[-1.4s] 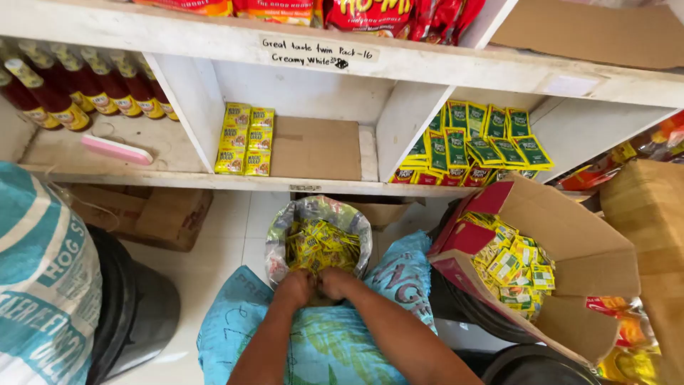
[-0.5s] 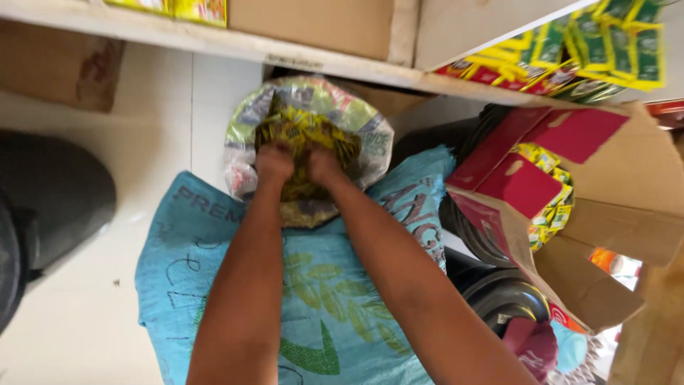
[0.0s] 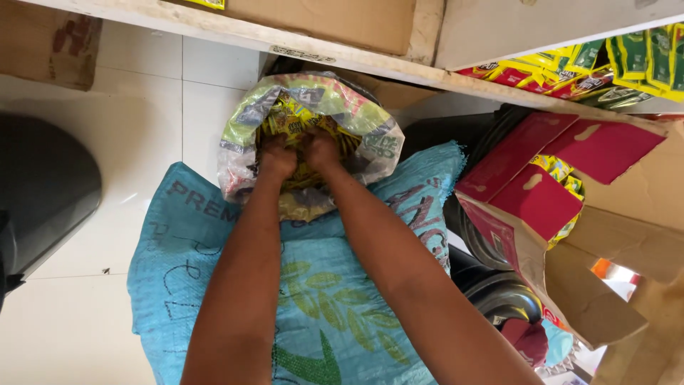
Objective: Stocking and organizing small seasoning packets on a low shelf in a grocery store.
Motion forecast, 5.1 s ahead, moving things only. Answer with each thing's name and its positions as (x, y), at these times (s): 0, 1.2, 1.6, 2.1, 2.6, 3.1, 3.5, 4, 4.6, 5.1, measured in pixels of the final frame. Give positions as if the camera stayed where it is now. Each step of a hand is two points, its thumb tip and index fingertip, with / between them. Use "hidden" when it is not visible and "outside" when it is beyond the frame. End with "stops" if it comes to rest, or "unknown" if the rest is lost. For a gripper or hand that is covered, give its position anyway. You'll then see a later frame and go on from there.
yellow Magic Sarap seasoning packet: hidden (319, 205) (318, 214) (322, 204) (298, 180) (261, 110) outside outside outside outside
left hand: (292, 147)/(285, 132) (306, 187)/(304, 185) (309, 191)/(302, 198) (307, 185)/(305, 194) (278, 169)/(280, 175) (249, 122)/(237, 103) (209, 33)/outside (221, 29)/outside (218, 17)/outside (289, 139)/(285, 134)
right hand: (298, 132)/(305, 131) (314, 189)/(316, 181) (319, 171)/(323, 173) (327, 165)/(324, 164) (317, 170)/(315, 165) (287, 106)/(287, 105) outside outside outside (258, 65)/(253, 75)

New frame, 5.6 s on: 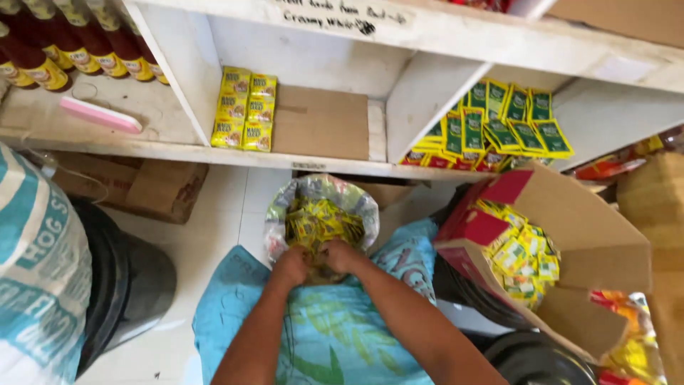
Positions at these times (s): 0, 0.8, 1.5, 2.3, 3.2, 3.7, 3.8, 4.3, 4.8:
yellow Magic Sarap seasoning packet: hidden hidden hidden (318, 215) (323, 230) (326, 229) stops
left hand: (310, 261)/(307, 253) (317, 236)/(311, 239) (308, 235)/(308, 229) (313, 211)/(310, 215) (319, 230)/(317, 231) (321, 228)/(318, 229) stops
right hand: (319, 256)/(320, 249) (322, 240)/(327, 233) (316, 220)/(319, 218) (324, 209)/(337, 203) (328, 223)/(331, 225) (331, 223)/(333, 225) (333, 222)/(334, 225) stops

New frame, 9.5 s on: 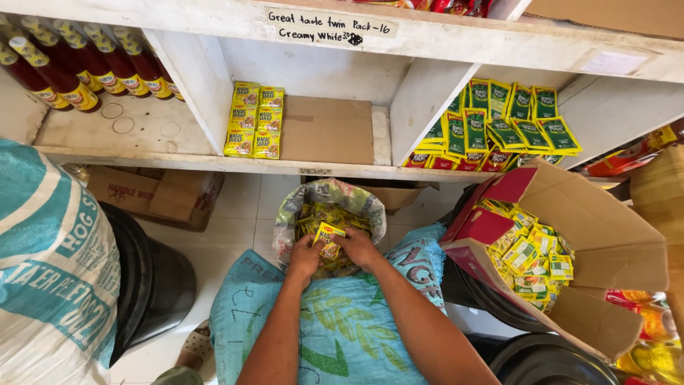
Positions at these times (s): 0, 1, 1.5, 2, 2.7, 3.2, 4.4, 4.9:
yellow Magic Sarap seasoning packet: (328, 240) (327, 240) (326, 241) (324, 241) (324, 240) (317, 232) (276, 112) (266, 109)
left hand: (325, 241)/(324, 241) (323, 242)/(323, 242) (323, 242)/(323, 243) (321, 243)/(321, 243) (319, 243)/(319, 244) (312, 234)/(311, 235) (274, 136)/(274, 128) (276, 137)/(276, 126)
right hand: (331, 236)/(334, 241) (330, 238)/(333, 242) (329, 238)/(334, 244) (328, 239)/(334, 243) (327, 239)/(333, 245) (328, 236)/(330, 239) (290, 117)/(291, 121) (280, 97)/(280, 101)

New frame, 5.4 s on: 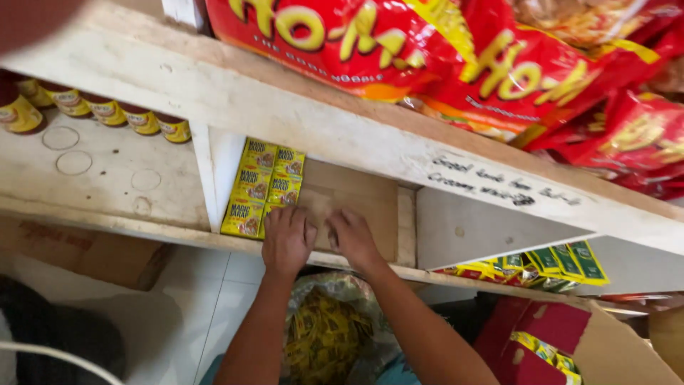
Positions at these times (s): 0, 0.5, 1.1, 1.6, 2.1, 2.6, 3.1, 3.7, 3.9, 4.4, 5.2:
yellow Magic Sarap seasoning packet: hidden hidden hidden hidden hidden (330, 326) (341, 343) (344, 352) (344, 353) (342, 355) (320, 284)
left hand: (308, 221)/(306, 210) (324, 314)/(327, 313) (301, 351)/(294, 354) (306, 351)/(297, 348) (306, 353)/(300, 351) (321, 319)/(319, 321) (334, 353)/(333, 366) (344, 368)/(340, 379) (351, 374)/outside (347, 374)/outside (304, 308)/(304, 300)
right hand: (332, 212)/(327, 227) (324, 339)/(325, 336) (320, 367)/(323, 362) (325, 368)/(318, 346) (314, 364)/(311, 341) (338, 323)/(338, 313) (350, 367)/(348, 360) (353, 356)/(349, 365) (358, 352)/(351, 366) (369, 357)/(360, 379) (338, 300)/(336, 298)

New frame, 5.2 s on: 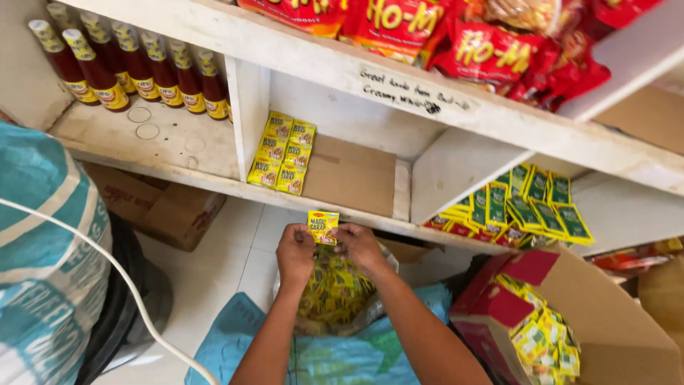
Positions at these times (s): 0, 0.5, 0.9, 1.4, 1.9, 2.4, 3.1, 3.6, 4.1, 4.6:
yellow Magic Sarap seasoning packet: (323, 227) (311, 165) (304, 164) (304, 165) (300, 160) (300, 160) (300, 160) (300, 160) hidden hidden
left hand: (307, 234)/(307, 229) (309, 188)/(307, 168) (305, 185)/(304, 164) (306, 182)/(304, 165) (333, 239)/(330, 226) (321, 259)/(317, 239) (333, 318)/(328, 312) (326, 303)/(320, 299) (332, 312)/(327, 305) (332, 319)/(326, 317)
right hand: (333, 230)/(333, 232) (317, 165)/(319, 168) (308, 163)/(313, 166) (309, 159)/(314, 166) (318, 183)/(319, 175) (305, 165)/(308, 161) (344, 320)/(345, 317) (342, 322)/(342, 312) (339, 312)/(337, 291) (343, 303)/(338, 299)

